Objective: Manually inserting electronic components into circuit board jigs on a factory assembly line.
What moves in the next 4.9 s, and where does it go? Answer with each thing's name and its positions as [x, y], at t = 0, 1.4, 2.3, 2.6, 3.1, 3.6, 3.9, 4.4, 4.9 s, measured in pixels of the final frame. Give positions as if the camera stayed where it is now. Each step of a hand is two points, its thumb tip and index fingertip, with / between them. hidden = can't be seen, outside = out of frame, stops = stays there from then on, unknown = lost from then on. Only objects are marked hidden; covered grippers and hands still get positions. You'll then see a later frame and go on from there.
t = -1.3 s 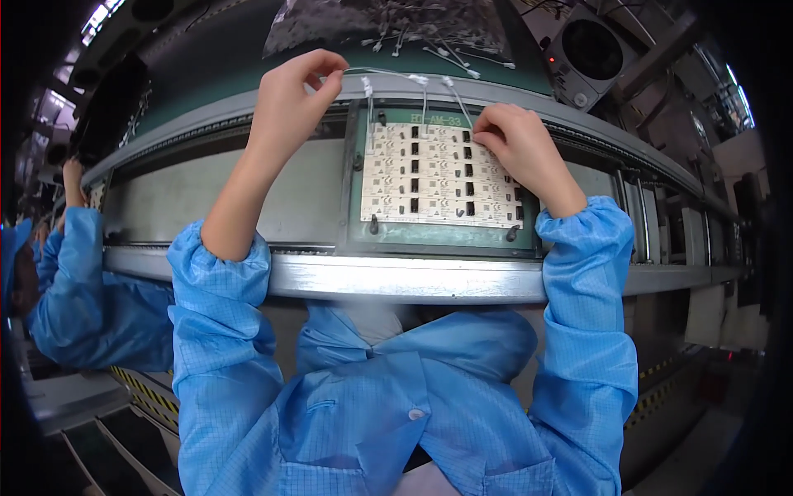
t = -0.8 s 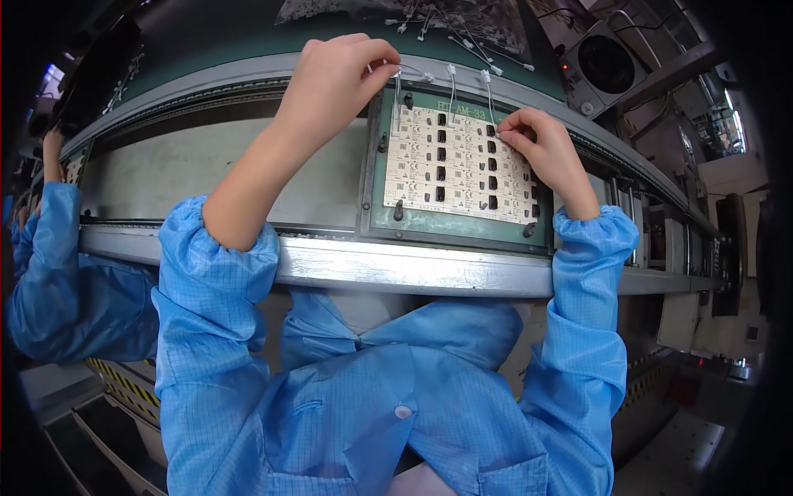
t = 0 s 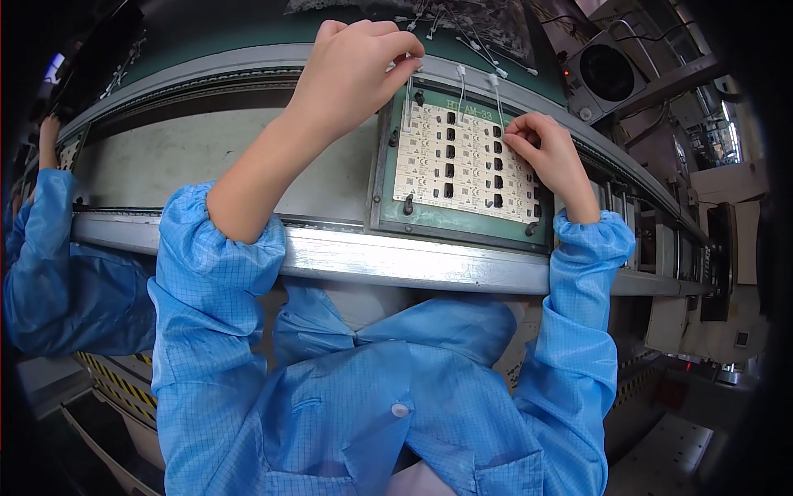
white wire with connector: [499, 103] [509, 101] [482, 92] stops
white wire with connector: hidden hidden [446, 62] [444, 75] [435, 84] [433, 88] [435, 87] [433, 83] [449, 89]
white wire with connector: hidden hidden hidden hidden [554, 42] [569, 105] [560, 95] [571, 75] [590, 79]
left hand: [413, 62]/[411, 57] [429, 71]/[429, 62] [469, 74]/[475, 68] [460, 104]/[462, 100] [457, 115]/[457, 110] [455, 120]/[455, 115] [455, 121]/[457, 116] [456, 117]/[457, 113] [488, 142]/[487, 131]
right hand: [507, 138]/[511, 133] [528, 144]/[525, 135] [511, 47]/[507, 47] [511, 48]/[509, 45] [555, 52]/[558, 51] [585, 87]/[585, 70] [584, 81]/[577, 74] [588, 75]/[587, 81] [602, 88]/[602, 92]

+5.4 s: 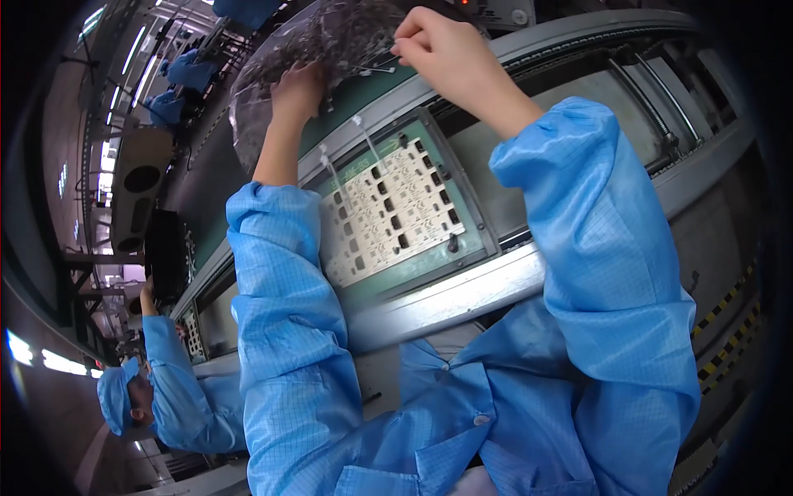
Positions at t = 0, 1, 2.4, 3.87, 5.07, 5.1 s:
white wire with connector: [382, 63] [368, 169] [374, 179] [381, 167] [380, 175] [379, 173]
left hand: [325, 72]/[322, 64] [291, 244]/[285, 242] [289, 252]/[288, 247] [290, 256]/[289, 255] stops
right hand: [404, 38]/[411, 41] [379, 207]/[377, 203] [393, 221]/[374, 218] [385, 208]/[384, 202] [383, 215]/[380, 209] [383, 212]/[380, 207]

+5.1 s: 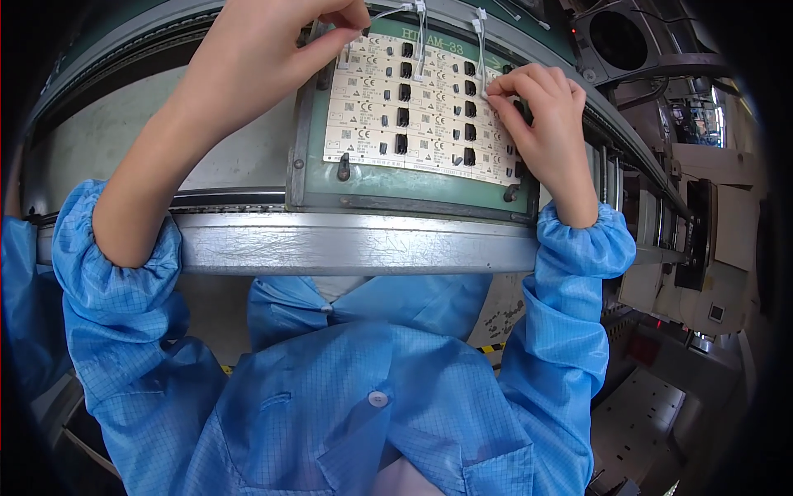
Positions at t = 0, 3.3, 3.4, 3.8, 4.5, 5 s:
white wire with connector: [482, 58] [505, 47] stops
white wire with connector: [388, 12] [407, 31] [400, 25] stops
white wire with connector: hidden hidden hidden [547, 35] [475, 1] [458, 36]
left hand: [343, 39]/[346, 36] [422, 88]/[424, 66] [418, 36]/[405, 24] outside outside [409, 34]/[429, 26]

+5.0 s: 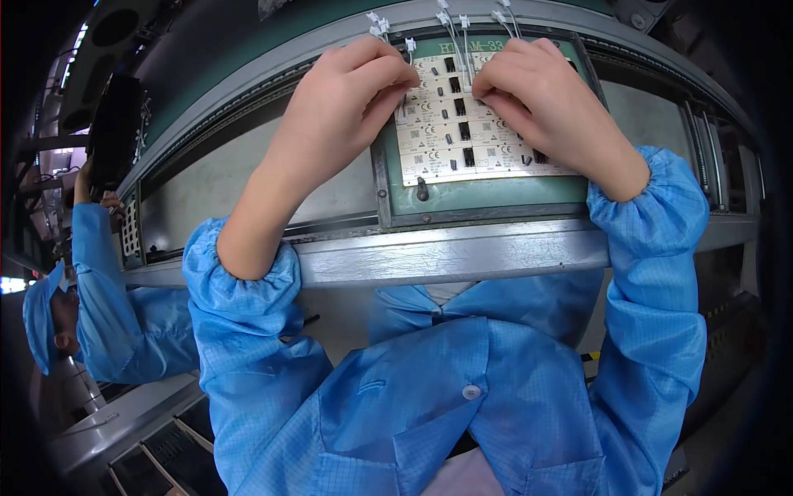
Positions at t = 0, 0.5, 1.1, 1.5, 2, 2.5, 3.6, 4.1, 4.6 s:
white wire with connector: [467, 53] [462, 67] [462, 69] [472, 67] stops
white wire with connector: [380, 37] [379, 49] [370, 50] [374, 45] [423, 39] [442, 66] [432, 86] [438, 81] [438, 80]
left hand: [402, 92]/[411, 80] [400, 106]/[409, 99] [395, 103]/[397, 91] [396, 100]/[403, 94] [411, 92]/[431, 77] [432, 116]/[443, 108] [420, 133]/[430, 127] [429, 130]/[437, 121] [437, 135]/[446, 125]
right hand: [493, 98]/[485, 90] [481, 110]/[484, 102] [474, 113]/[477, 109] [491, 133]/[478, 117] outside outside outside outside outside

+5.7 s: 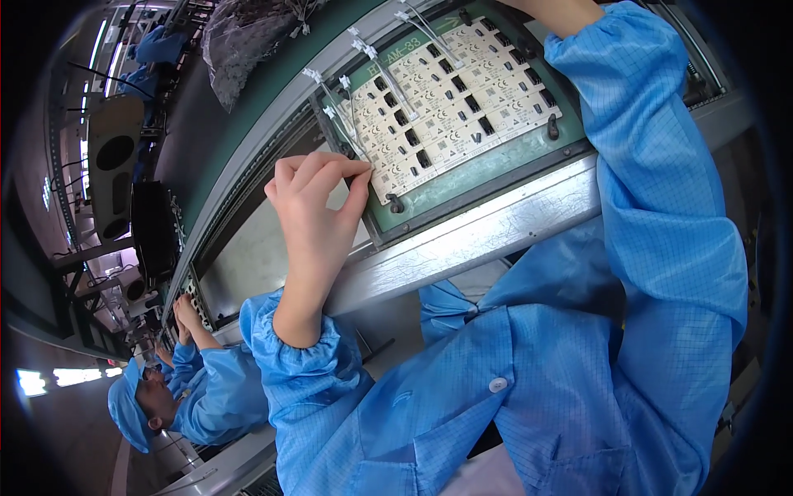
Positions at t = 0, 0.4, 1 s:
left hand: [360, 178]/[360, 169] [357, 175]/[359, 165] [377, 183]/[375, 169]

